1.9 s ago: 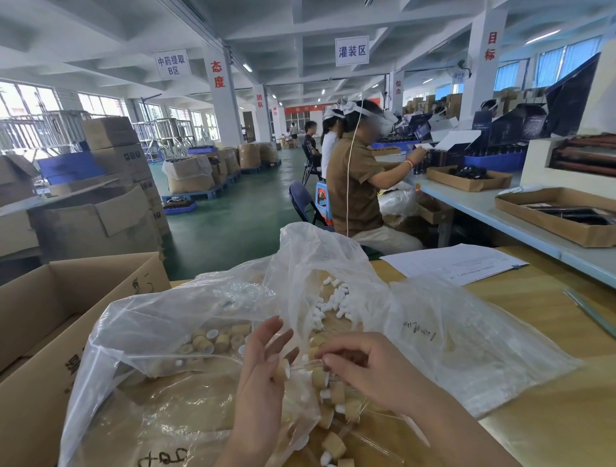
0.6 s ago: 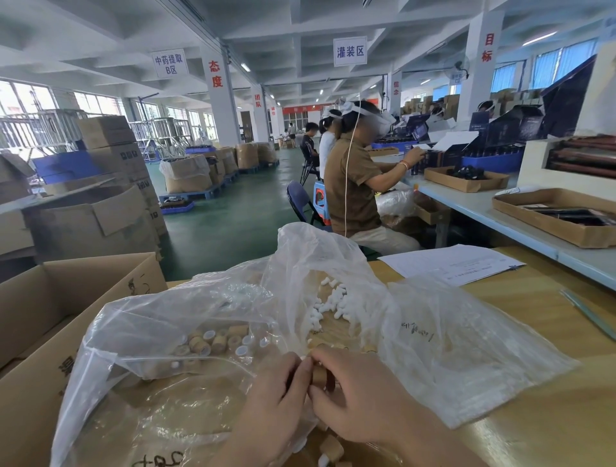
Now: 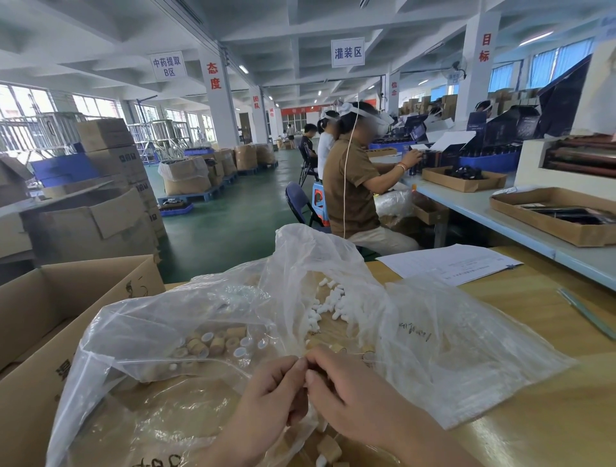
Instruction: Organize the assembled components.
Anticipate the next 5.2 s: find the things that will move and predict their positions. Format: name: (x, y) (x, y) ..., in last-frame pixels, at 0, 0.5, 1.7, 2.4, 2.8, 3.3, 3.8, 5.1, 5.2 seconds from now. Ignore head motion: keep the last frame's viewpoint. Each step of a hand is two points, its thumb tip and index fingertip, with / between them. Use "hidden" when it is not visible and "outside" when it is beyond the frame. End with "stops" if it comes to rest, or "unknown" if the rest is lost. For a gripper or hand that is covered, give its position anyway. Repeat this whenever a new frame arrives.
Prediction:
dropper with tan collar and white bulb: hidden hidden hidden (275, 349) (292, 367) (311, 380) stops
left hand: (305, 362)/(313, 393) (301, 355)/(307, 386) (294, 351)/(293, 389) (254, 337)/(263, 370) (256, 343)/(260, 376) (217, 365)/(224, 380) (211, 375)/(193, 358) (203, 368)/(187, 350) (204, 369)/(188, 351)
right hand: (303, 371)/(304, 378) (299, 376)/(300, 367) (292, 371)/(316, 390) (322, 344)/(335, 365) (333, 349)/(361, 377) (356, 318)/(362, 332) (441, 337)/(433, 328) (479, 308)/(460, 308) (474, 309)/(460, 308)

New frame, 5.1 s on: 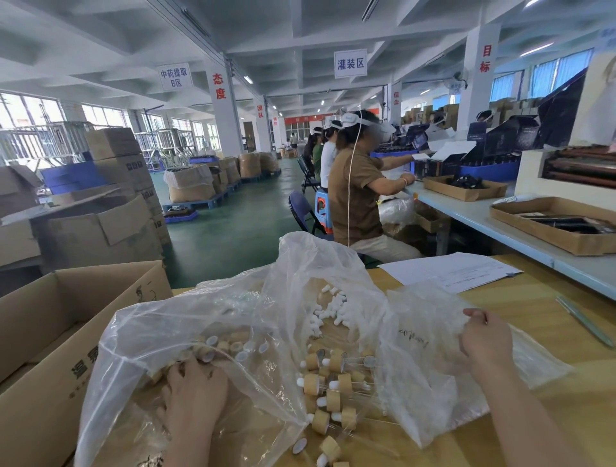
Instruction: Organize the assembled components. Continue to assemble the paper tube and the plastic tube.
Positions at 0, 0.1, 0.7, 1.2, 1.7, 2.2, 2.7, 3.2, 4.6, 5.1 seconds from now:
tan dropper collar: hidden hidden hidden hidden hidden (275, 371) (296, 391) (295, 376) hidden hidden
white rubber dropper bulb: hidden hidden hidden hidden hidden (323, 338) (323, 369) (304, 358) (307, 369) (304, 372)
clear dropper tube: hidden hidden hidden hidden hidden hidden (342, 345) (326, 359) (324, 371) (323, 375)
left hand: (208, 371)/(192, 354) (209, 373)/(194, 355) (202, 377)/(193, 368) (196, 353)/(211, 366) (224, 347)/(230, 368) (284, 355)/(291, 344) (330, 376)/(331, 350) (307, 365)/(315, 366) (304, 370)/(318, 367) (300, 371)/(312, 370)
right hand: (477, 315)/(459, 314) (472, 315)/(458, 315) (442, 286)/(441, 315) (337, 330)/(335, 330) (315, 318)/(320, 325) (321, 324)/(334, 343) (321, 348)/(333, 378) (329, 352)/(331, 376) (328, 370)/(337, 378) (325, 375)/(332, 386)

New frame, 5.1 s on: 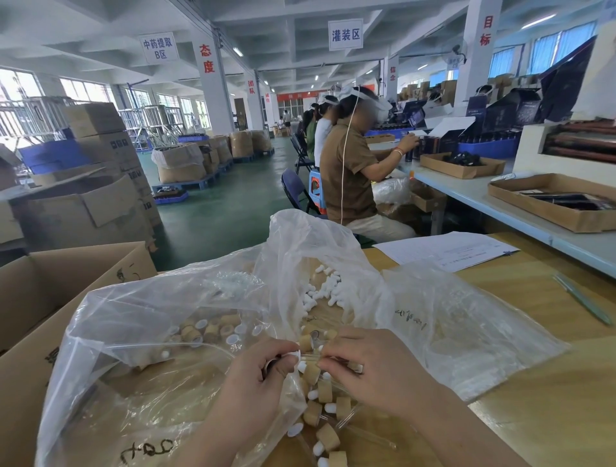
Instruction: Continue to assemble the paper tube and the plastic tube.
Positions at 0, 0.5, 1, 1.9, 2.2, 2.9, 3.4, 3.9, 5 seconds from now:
tan dropper collar: hidden hidden hidden (281, 346) (292, 348) (305, 360) (315, 356) (325, 352) (326, 366)
white rubber dropper bulb: (295, 355) (295, 355) (297, 354) (300, 334) (303, 349) (292, 361) (303, 356) (313, 351) (317, 365)
clear dropper tube: (316, 358) (313, 357) (315, 355) (325, 339) (324, 350) (323, 358) hidden hidden hidden
left hand: (292, 354)/(305, 353) (292, 352)/(305, 352) (295, 351)/(310, 351) (296, 352)/(282, 305) (306, 361)/(296, 332) (320, 370)/(324, 351) (316, 363)/(324, 321) (312, 354)/(323, 341) (310, 353)/(321, 387)
right hand: (318, 358)/(325, 369) (319, 353)/(341, 371) (319, 347)/(328, 376) (330, 342)/(323, 344) (331, 350)/(333, 363) (324, 356)/(333, 365) (319, 362)/(316, 350) (316, 361)/(317, 344) (317, 358)/(309, 372)

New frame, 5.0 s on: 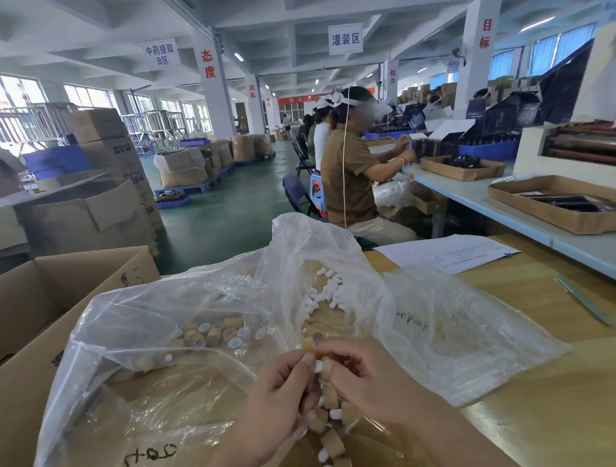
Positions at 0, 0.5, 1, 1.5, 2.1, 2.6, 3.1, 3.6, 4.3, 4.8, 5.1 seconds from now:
tan dropper collar: (328, 368) (328, 371) (328, 374) (328, 377) (310, 359) (301, 342) (300, 367) (305, 361) stops
white rubber dropper bulb: (319, 367) (319, 370) (319, 374) (319, 377) (298, 355) (283, 338) (288, 349) (294, 360) stops
clear dropper tube: hidden hidden hidden hidden hidden (329, 346) (327, 362) (332, 366) stops
left hand: (312, 356)/(323, 389) (317, 359)/(324, 390) (311, 356)/(326, 395) (309, 362)/(325, 391) (293, 339)/(291, 383) (287, 341)/(291, 350) (292, 345)/(275, 380) (229, 344)/(228, 371) (202, 364)/(182, 336) (196, 364)/(176, 359) (203, 365)/(193, 354)
right hand: (319, 360)/(311, 374) (305, 364)/(308, 381) (307, 367)/(321, 388) (318, 381)/(308, 393) (320, 353)/(343, 377) (339, 335)/(367, 368) (335, 342)/(365, 375) (351, 319)/(355, 334) (418, 325)/(419, 324) (405, 334)/(411, 343) (405, 332)/(411, 337)

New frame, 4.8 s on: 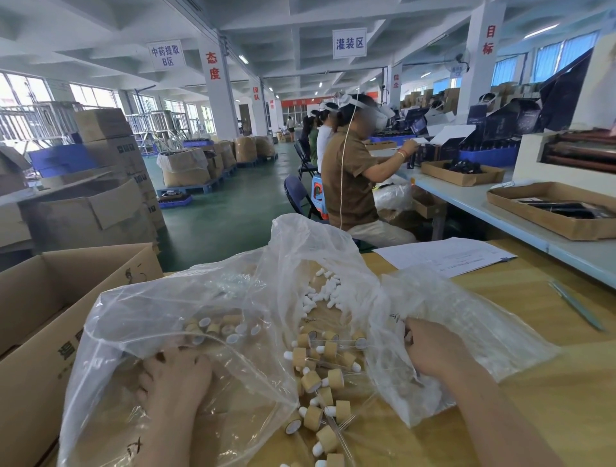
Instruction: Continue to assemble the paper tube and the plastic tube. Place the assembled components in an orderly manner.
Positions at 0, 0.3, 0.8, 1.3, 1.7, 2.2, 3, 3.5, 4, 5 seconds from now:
tan dropper collar: hidden hidden hidden hidden hidden hidden (233, 338) (258, 309) (300, 324) (299, 323)
white rubber dropper bulb: hidden hidden hidden hidden hidden hidden hidden (309, 309) (311, 355) (309, 354)
clear dropper tube: hidden hidden hidden hidden hidden hidden hidden hidden (380, 408) (333, 338)
left hand: (195, 360)/(175, 355) (202, 362)/(192, 351) (211, 360)/(208, 333) (234, 357)/(241, 335) (230, 348)/(232, 347) (235, 347)/(240, 342) (246, 336)/(234, 351) (271, 333)/(265, 309) (317, 362)/(300, 322) (310, 363)/(307, 328)
right hand: (401, 335)/(406, 343) (400, 333)/(406, 338) (413, 323)/(410, 328) (404, 307)/(401, 305) (421, 290)/(417, 285) (332, 299)/(331, 301) (319, 306)/(318, 309) (305, 307)/(316, 319) (315, 356)/(319, 363) (350, 311)/(344, 334)

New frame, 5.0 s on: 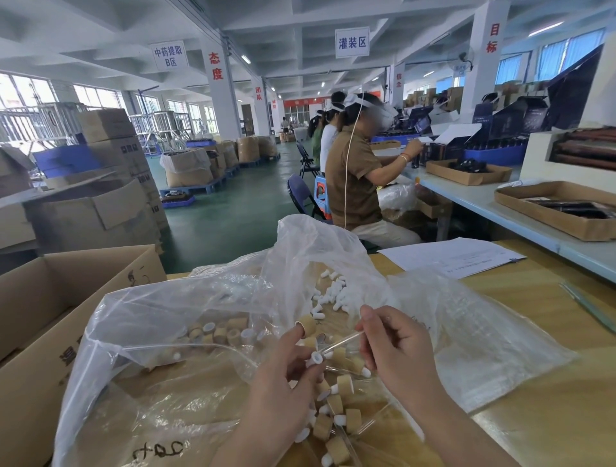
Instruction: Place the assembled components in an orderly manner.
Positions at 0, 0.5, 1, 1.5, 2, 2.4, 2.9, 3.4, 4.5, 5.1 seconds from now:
tan dropper collar: (306, 325) (295, 319) (301, 321) (310, 332) (330, 353) (301, 323) (279, 345) (292, 358) (306, 342) (321, 376)
white rubber dropper bulb: (317, 357) (298, 361) (296, 364) (302, 366) (304, 355) (304, 346) (306, 335) (302, 359) hidden (304, 347)
clear dropper tube: (342, 342) (323, 359) (315, 363) (322, 365) (335, 371) (323, 359) (331, 340) (325, 355) (327, 345) hidden
left hand: (318, 366)/(314, 331) (300, 364)/(305, 321) (301, 365)/(309, 320) (307, 368)/(319, 328) (300, 397)/(332, 360) (310, 346)/(309, 332) (299, 349)/(275, 329) (311, 370)/(305, 335) (290, 341)/(293, 322) (309, 349)/(314, 387)
right hand: (359, 314)/(354, 338) (330, 354)/(331, 376) (320, 361)/(344, 383) (330, 361)/(356, 385) (340, 361)/(345, 386) (328, 353)/(335, 381) (343, 336)/(338, 353) (332, 351)/(331, 361) (333, 344)/(333, 362) (304, 385)/(311, 378)

